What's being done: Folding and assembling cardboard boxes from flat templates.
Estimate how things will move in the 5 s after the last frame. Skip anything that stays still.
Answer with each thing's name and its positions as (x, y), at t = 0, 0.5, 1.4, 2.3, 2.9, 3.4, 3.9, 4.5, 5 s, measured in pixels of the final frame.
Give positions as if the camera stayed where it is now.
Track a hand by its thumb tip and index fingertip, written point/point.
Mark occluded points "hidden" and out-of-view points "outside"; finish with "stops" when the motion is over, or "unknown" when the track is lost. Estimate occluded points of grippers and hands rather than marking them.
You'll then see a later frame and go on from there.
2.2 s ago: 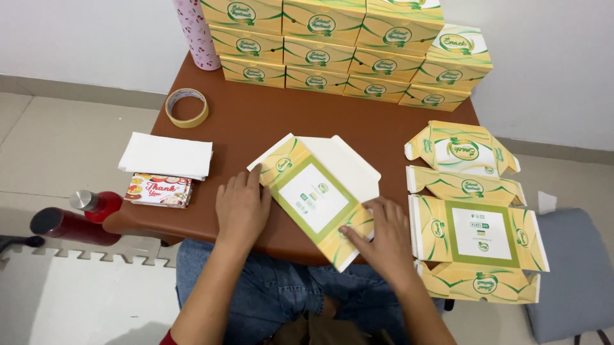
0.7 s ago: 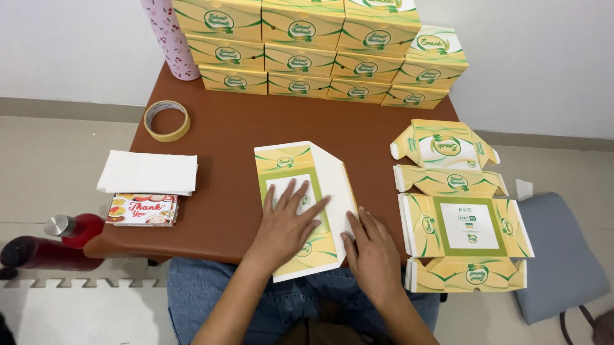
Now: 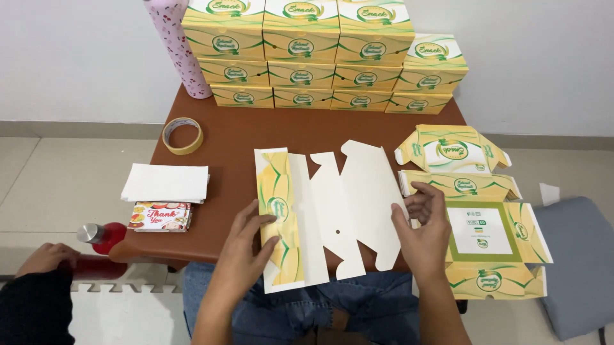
yellow and white cardboard snack box template: (326, 213) (300, 215) (300, 218) (320, 150) (322, 147) (333, 168) (333, 165) (328, 160) (325, 162)
left hand: (275, 240)/(272, 221) (287, 239)/(273, 208) (285, 236)/(275, 209) (339, 242)/(327, 210) (299, 197)/(303, 167) (297, 245)/(308, 232) (348, 235)/(352, 217) (340, 228)/(345, 200) (345, 233)/(344, 209)
right hand: (393, 211)/(410, 186) (306, 245)/(311, 206) (304, 270)/(317, 205) (363, 111)/(367, 103) (369, 185)/(364, 174) (384, 246)/(381, 227) (376, 254)/(403, 223) (359, 246)/(360, 221) (357, 225)/(364, 210)

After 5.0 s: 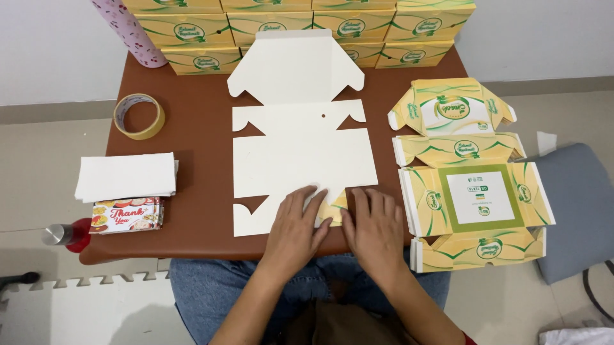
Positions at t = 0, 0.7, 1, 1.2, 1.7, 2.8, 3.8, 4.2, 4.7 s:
yellow and white cardboard snack box template: (301, 139) (292, 141) (293, 143) (293, 141) (293, 143) (287, 143) (294, 139) (311, 139) (311, 139)
left hand: (330, 219)/(327, 192) (331, 222)/(324, 182) (333, 224)/(323, 189) (333, 225)/(324, 192) (332, 225)/(325, 192) (329, 228)/(323, 194) (291, 236)/(264, 210) (306, 249)/(283, 214) (310, 220)/(297, 185)
right hand: (342, 208)/(350, 190) (343, 218)/(332, 188) (343, 176)/(332, 151) (333, 151)/(334, 138) (334, 148)/(350, 126) (309, 147)/(318, 119) (333, 227)/(330, 193) (337, 224)/(337, 191) (336, 229)/(317, 202)

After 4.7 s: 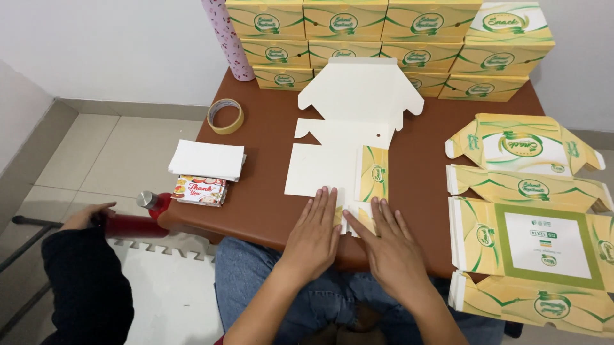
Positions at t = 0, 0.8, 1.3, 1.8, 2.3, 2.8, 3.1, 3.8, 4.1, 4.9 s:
yellow and white cardboard snack box template: (350, 151) (347, 150) (355, 150) (358, 149) (354, 151) (357, 149) (355, 151) (353, 165) (347, 196) (351, 199)
left hand: (338, 227)/(331, 192) (298, 149)/(303, 142) (337, 224)/(318, 185) (335, 210)/(333, 182) (322, 152)/(320, 128) (330, 141)/(320, 108) (342, 145)/(340, 119) (341, 163)/(337, 133) (324, 182)/(321, 167) (327, 166)/(333, 129)
right hand: (364, 242)/(349, 212) (366, 248)/(343, 219) (366, 250)/(343, 219) (335, 237)/(347, 200) (333, 229)/(345, 197) (335, 229)/(345, 197) (334, 230)/(345, 198) (347, 251)/(353, 217) (363, 287)/(359, 250) (359, 286)/(359, 249)

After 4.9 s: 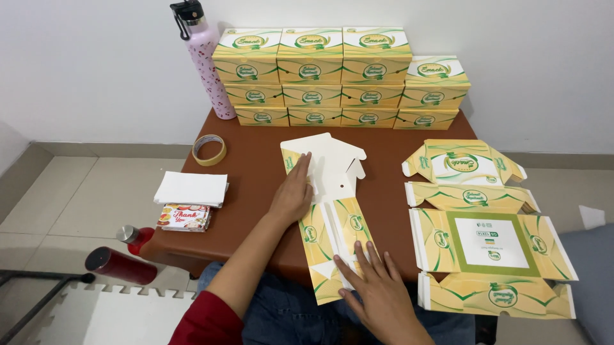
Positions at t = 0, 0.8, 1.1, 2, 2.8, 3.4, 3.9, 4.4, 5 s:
yellow and white cardboard snack box template: (327, 213) (324, 210) (324, 212) (323, 217) (312, 206) (299, 207) (293, 202) (284, 201) (294, 204)
left hand: (305, 187)/(309, 154) (332, 150)/(339, 137) (345, 145)/(350, 144) (327, 158)/(331, 144) (265, 164)/(254, 157) (321, 233)/(318, 233) (317, 235)/(320, 236) (315, 238)/(319, 243) (312, 243)/(318, 253)
right hand: (339, 291)/(337, 257) (339, 294)/(336, 257) (337, 295)/(334, 260) (339, 297)/(334, 261) (383, 226)/(371, 187) (380, 273)/(378, 262) (351, 249)/(348, 244) (344, 241)/(337, 242) (371, 226)/(364, 216)

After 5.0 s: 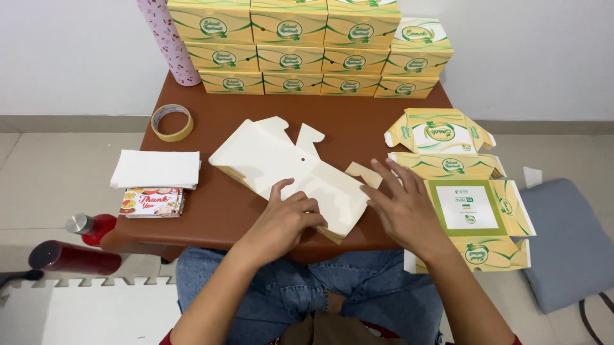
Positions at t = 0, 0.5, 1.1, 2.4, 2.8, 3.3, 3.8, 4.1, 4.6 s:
yellow and white cardboard snack box template: (293, 178) (319, 175) (307, 177) (310, 170) (309, 170) (315, 168) (317, 164) (315, 160) (317, 167)
left hand: (314, 218)/(320, 227) (267, 193)/(278, 170) (260, 233)/(267, 205) (289, 226)/(289, 220) (292, 225)/(290, 218) stops
right hand: (375, 198)/(366, 188) (345, 249)/(334, 239) (298, 240)/(289, 232) (362, 201)/(342, 189) (352, 203)/(344, 201) (337, 211)/(326, 204) (337, 210)/(324, 204) (333, 209)/(321, 203) (342, 207)/(330, 202)

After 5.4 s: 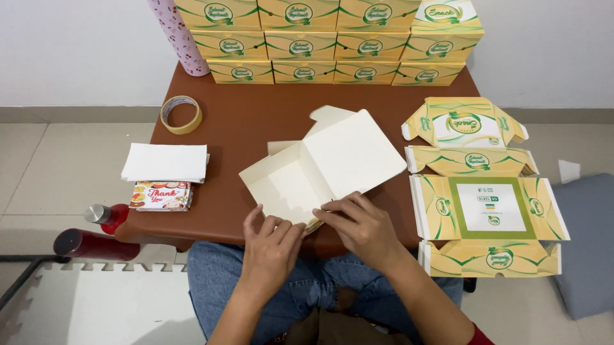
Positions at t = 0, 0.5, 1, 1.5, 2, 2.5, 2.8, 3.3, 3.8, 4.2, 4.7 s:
yellow and white cardboard snack box template: (320, 167) (315, 155) (303, 172) (302, 171) (306, 161) (326, 155) (330, 150) (332, 145) stops
white paper napkin: (165, 163) (165, 163) (165, 163) (165, 163) (165, 163) (165, 163) (165, 163) (165, 163) (168, 166) (276, 191) (337, 179)
left hand: (302, 232)/(302, 224) (280, 232)/(289, 209) (276, 228)/(296, 211) (268, 212)/(272, 208) (295, 224)/(301, 209) (296, 229)/(298, 217) (292, 217)/(291, 194) (223, 235)/(226, 225) (213, 230)/(223, 210) (245, 203)/(251, 196) (300, 182)/(304, 179)
right hand: (332, 221)/(318, 213) (351, 193)/(337, 189) (344, 227)/(341, 200) (322, 239)/(312, 224) (308, 240)/(305, 219) (362, 232)/(352, 210) (348, 227)/(346, 201) (216, 184)/(209, 170) (216, 187)/(210, 178) (326, 219)/(320, 210) (347, 172)/(365, 199)

